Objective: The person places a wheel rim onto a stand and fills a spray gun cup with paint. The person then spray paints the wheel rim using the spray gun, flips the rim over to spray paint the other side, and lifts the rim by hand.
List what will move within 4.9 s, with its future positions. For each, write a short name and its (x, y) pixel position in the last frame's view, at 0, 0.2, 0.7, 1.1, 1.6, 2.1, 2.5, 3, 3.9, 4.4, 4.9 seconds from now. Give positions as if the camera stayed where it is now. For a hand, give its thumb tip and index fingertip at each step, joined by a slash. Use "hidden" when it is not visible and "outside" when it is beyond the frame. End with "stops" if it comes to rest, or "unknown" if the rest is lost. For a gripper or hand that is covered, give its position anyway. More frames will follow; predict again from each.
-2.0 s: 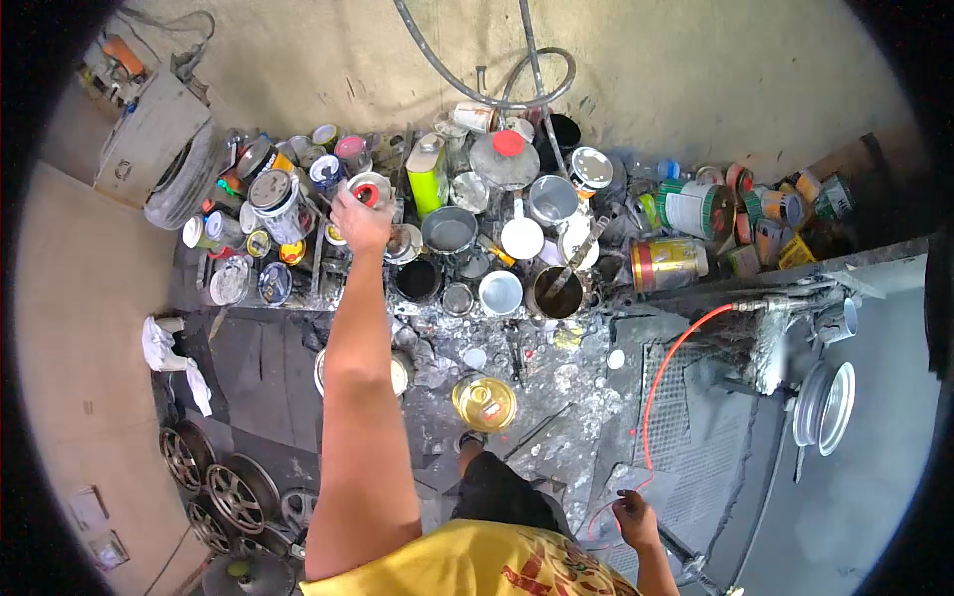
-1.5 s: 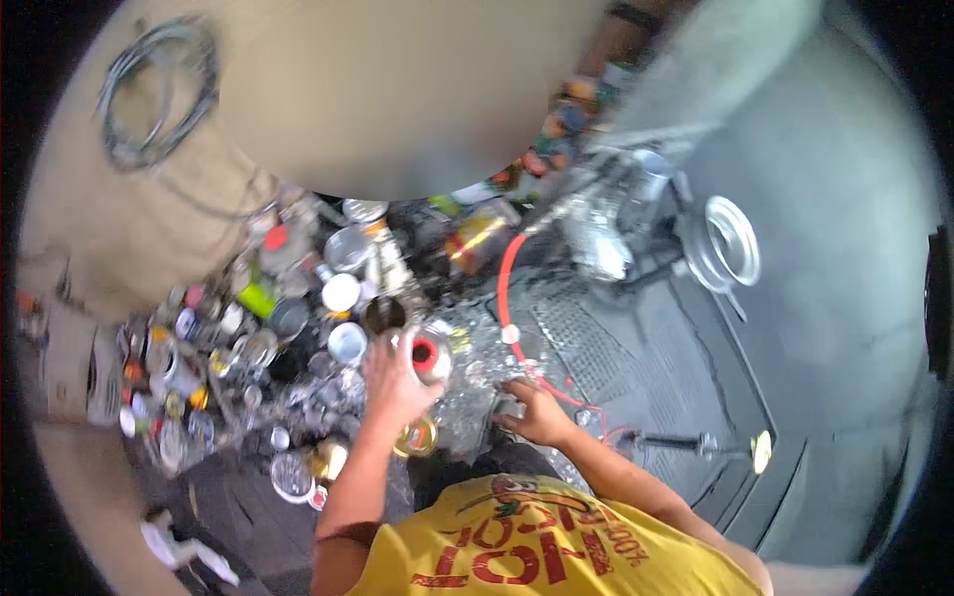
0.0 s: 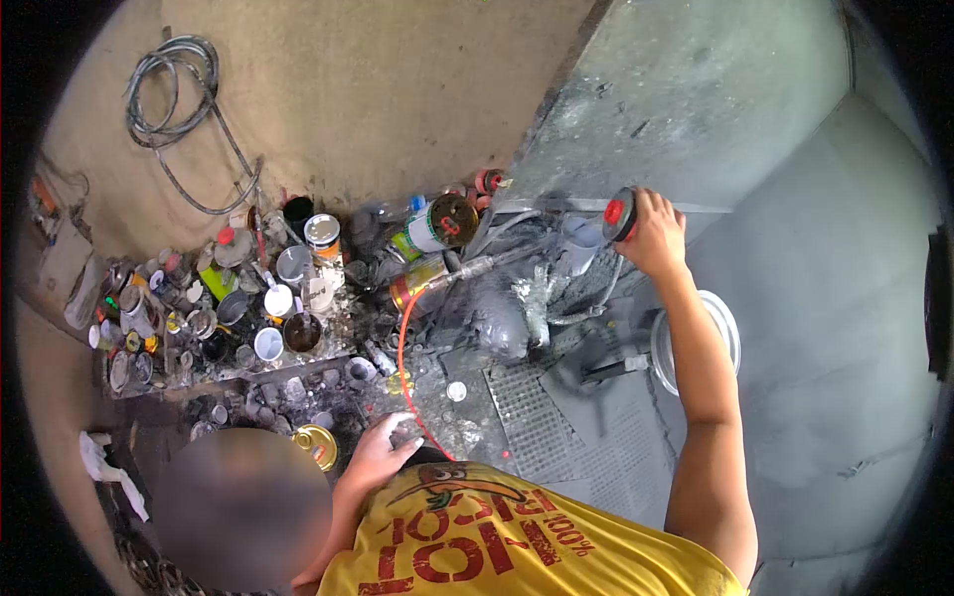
small metal can with red spout: (625, 216) (615, 225) (354, 356) (221, 329) (187, 285) (193, 299) stops
spray gun with paint cup: (563, 243) (563, 243) (563, 243) (563, 243) (563, 243) (563, 243) (551, 246) (599, 357) (577, 514) (561, 493) (544, 492)
red air hose: (404, 380) (404, 380) (404, 380) (404, 380) (404, 380) (404, 380) (403, 376) (469, 524) (567, 581) (562, 583) (552, 588)
left hand: (419, 445)/(410, 418) (409, 438)/(403, 409) (366, 387)/(326, 320) (236, 332)/(216, 306) (200, 282)/(172, 280) (235, 324)/(224, 309) (345, 392)/(350, 380) (456, 416)/(460, 407) (558, 489)/(550, 492) (533, 474)/(529, 482) (519, 475)/(515, 483)
right hand: (628, 241)/(637, 187) (610, 233)/(626, 211) (362, 386)/(368, 324) (402, 357)/(414, 311) (529, 276)/(548, 261) (509, 226)/(528, 242) (526, 242)/(542, 256) (568, 357)/(571, 353) (554, 521)/(555, 516) (535, 501)/(543, 493) (518, 499)/(528, 494)

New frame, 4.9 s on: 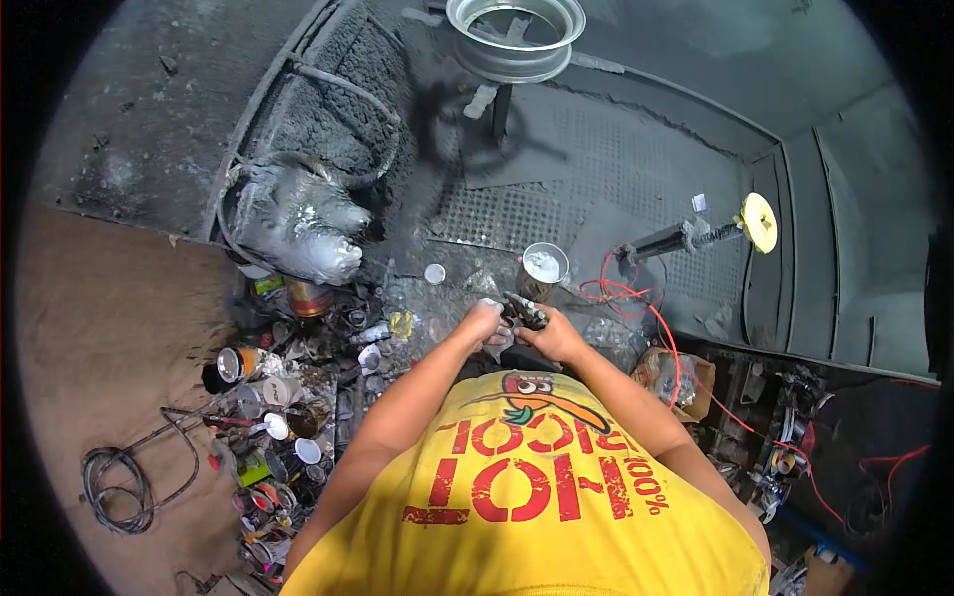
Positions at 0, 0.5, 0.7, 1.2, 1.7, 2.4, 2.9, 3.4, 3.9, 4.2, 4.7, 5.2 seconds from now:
spray gun with paint cup: (528, 302) (516, 288) (514, 236) (543, 150) (601, 92) (660, 34) outside (628, 9) outside (643, 0) outside outside
red air hose: (665, 328) (652, 306) (639, 301) (632, 338) (668, 191) (632, 175) (608, 160) (665, 174) (670, 168) (618, 159) (622, 175) (618, 169)
left hand: (501, 307)/(509, 314) (482, 300)/(479, 301) (472, 315)/(470, 311) (509, 297)/(506, 292) (540, 202)/(542, 204) (504, 69)/(508, 74) (464, 95)/(452, 90) (485, 117)/(472, 105) (521, 124)/(520, 112) (464, 63)/(459, 48) (472, 95)/(464, 76) (444, 57)/(438, 40)
right hand: (518, 331)/(525, 314) (507, 309)/(514, 299) (496, 269)/(502, 265) (528, 180)/(537, 188) (600, 120)/(584, 116) (648, 45)/(647, 47) (604, 5)/(599, 4) (612, 17)/(615, 12) (608, 10)/(602, 7) (628, 5)/(628, 3) (609, 8)/(607, 5) (606, 3)/(605, 1)

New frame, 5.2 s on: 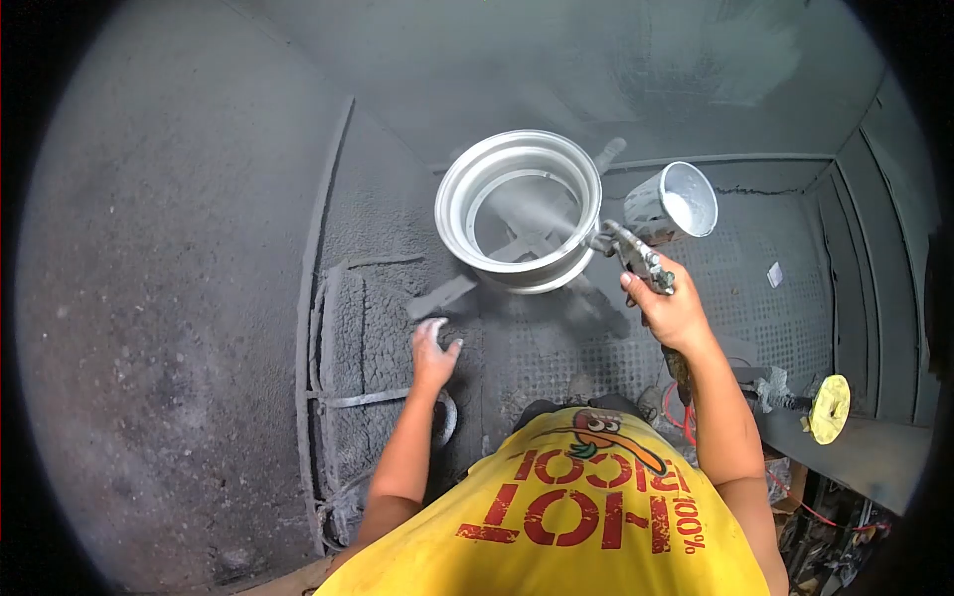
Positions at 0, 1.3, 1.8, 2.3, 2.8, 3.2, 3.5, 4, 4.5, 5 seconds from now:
spray gun with paint cup: (642, 249) (620, 246) (602, 265) (629, 272) (612, 223) (671, 180) (651, 230) (532, 270) (599, 228) (725, 337)
silver wheel rim with one yellow masked face: (519, 209) (500, 228) (507, 229) (515, 226) (515, 216) (504, 211) (478, 218) (465, 241) (477, 241) (586, 237)
gray cross-shaped rotating stand: (526, 238) (523, 245) (525, 244) (529, 244) (526, 236) (520, 233) (504, 240) (509, 247) (512, 245) (560, 245)
red air hose: (674, 417) (649, 410) (655, 402) (656, 399) (650, 389) (676, 363) (654, 383) (594, 400) (623, 402) (714, 418)
left hand: (459, 344)/(445, 322) (519, 382)/(515, 364) (464, 345)/(452, 327) (500, 373)/(484, 352) (494, 340)/(475, 314) (543, 385)/(532, 367) (541, 427)/(550, 421) (463, 377)/(474, 386) (483, 366)/(513, 364) (543, 350)/(571, 359)
right hand: (624, 280)/(623, 258) (605, 279)/(606, 259) (591, 300)/(589, 272) (615, 307)/(616, 287) (601, 256)/(606, 246) (664, 214)/(678, 208) (648, 267)/(660, 257) (533, 312)/(540, 301) (581, 268)/(593, 269) (712, 371)/(705, 340)

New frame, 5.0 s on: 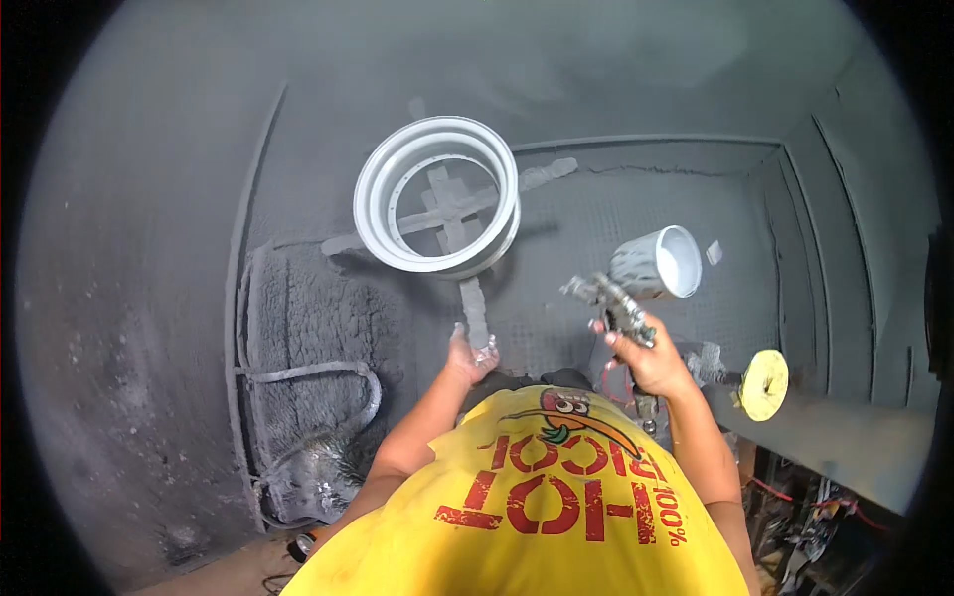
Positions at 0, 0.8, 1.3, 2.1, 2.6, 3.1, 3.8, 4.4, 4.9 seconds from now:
spray gun with paint cup: (623, 301) (672, 296) (677, 261) (641, 319) (662, 296) (665, 261) (607, 322) (665, 280) (618, 328)
red air hose: (614, 384) (664, 389) (660, 377) (724, 373) (659, 386) (657, 364) (705, 360) (652, 369) (713, 364)
left hand: (456, 322)/(485, 330) (512, 395)/(513, 391) (546, 396)/(560, 390) (551, 402)/(565, 395) (548, 402)/(559, 399) (528, 399)/(531, 399) (527, 397)/(530, 396) (528, 393)/(529, 391) (520, 393)/(518, 389)
right hand: (607, 335)/(602, 304) (652, 325)/(649, 298) (656, 287)/(654, 264) (626, 346)/(624, 321) (646, 319)/(644, 298) (650, 285)/(653, 261) (594, 353)/(588, 323) (649, 300)/(650, 277) (607, 356)/(599, 326)

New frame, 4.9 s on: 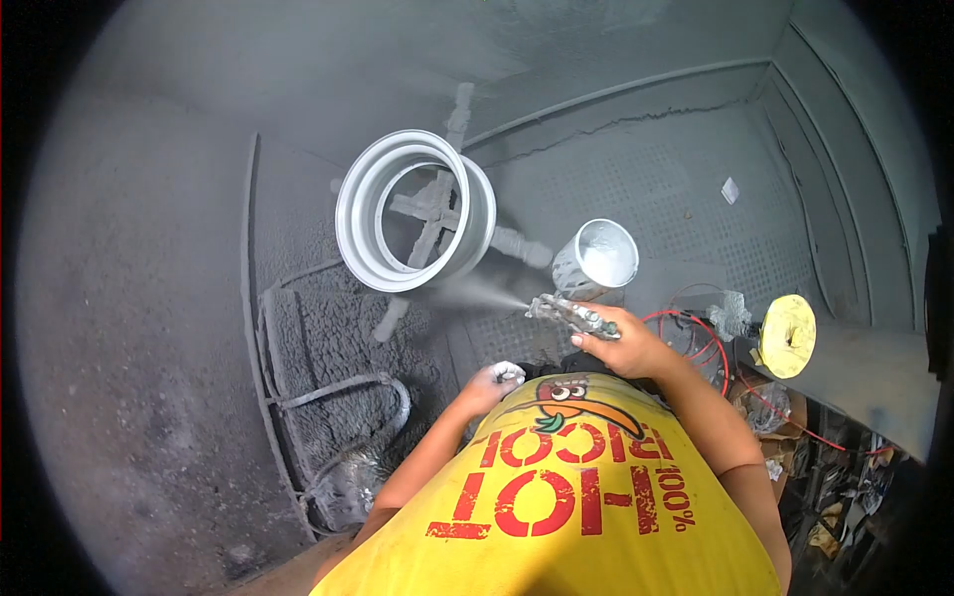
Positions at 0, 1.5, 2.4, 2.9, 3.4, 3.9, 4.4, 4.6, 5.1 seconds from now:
spray gun with paint cup: (578, 307) (636, 236) (329, 496) (325, 515) (319, 510) stops
red air hose: (707, 328) (637, 335) (500, 502) (492, 510) (482, 506) stops
left hand: (521, 380)/(522, 376) (449, 362)/(424, 357) (469, 579)/(468, 570) (481, 584)/(480, 575) (480, 581)/(479, 571) (412, 571)/(424, 557) (317, 331)/(341, 316) (335, 175)/(342, 174) (381, 109)/(376, 124)
right hand: (579, 337)/(569, 305) (628, 276)/(634, 275) (317, 501)/(330, 478) (304, 516)/(322, 493) (314, 516)/(329, 486) (374, 543)/(374, 524) (401, 302)/(395, 324) (406, 272)/(391, 293) (412, 266)/(398, 283)

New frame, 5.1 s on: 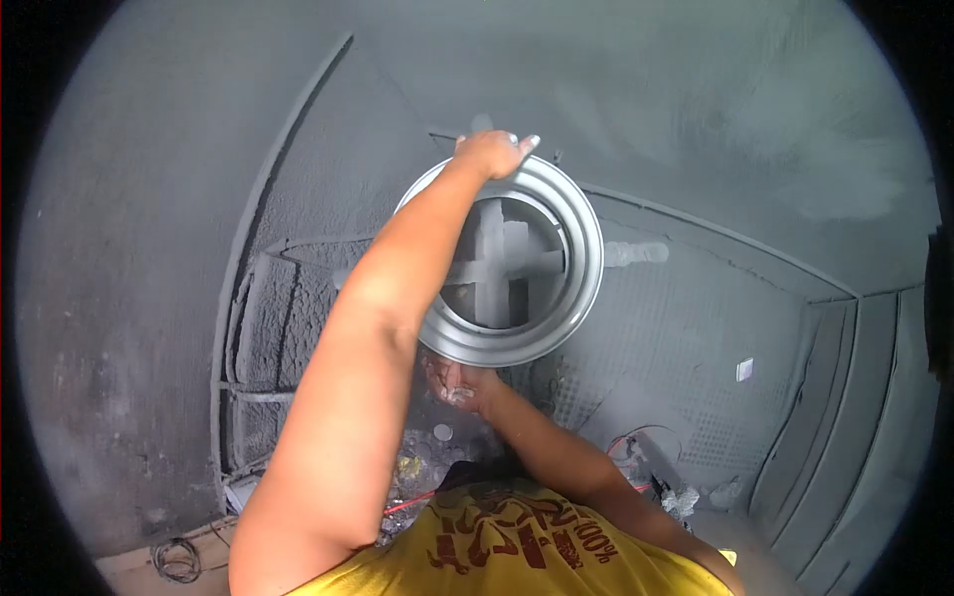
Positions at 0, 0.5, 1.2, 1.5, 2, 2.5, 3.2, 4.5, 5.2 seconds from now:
spray gun with paint cup: (246, 500) (246, 500) (246, 500) (246, 500) (246, 500) (257, 482) (499, 521) (643, 513) (633, 532)
silver wheel rim with one yellow masked face: (499, 261) (565, 218) (497, 262) (501, 262) (485, 268) (485, 268) (485, 268) (499, 261) (496, 261)
red air hose: (405, 504) (405, 504) (405, 504) (405, 504) (405, 504) (358, 553) (520, 517) (597, 549) (657, 555)
left hand: (536, 142)/(511, 143) (373, 264)/(381, 211) (426, 284)/(441, 277) (416, 291)/(423, 293) (283, 515)/(274, 518) (271, 519)/(262, 515) (450, 555)/(437, 537) (463, 420)/(462, 421) (435, 404)/(442, 406)
right hand: (450, 340)/(427, 352) (510, 279)/(483, 286) (595, 180)/(597, 188) (591, 180)/(596, 188) (593, 269)/(588, 255) (295, 524)/(299, 513) (458, 513)/(480, 498) (622, 538)/(633, 507) (614, 551)/(631, 524)

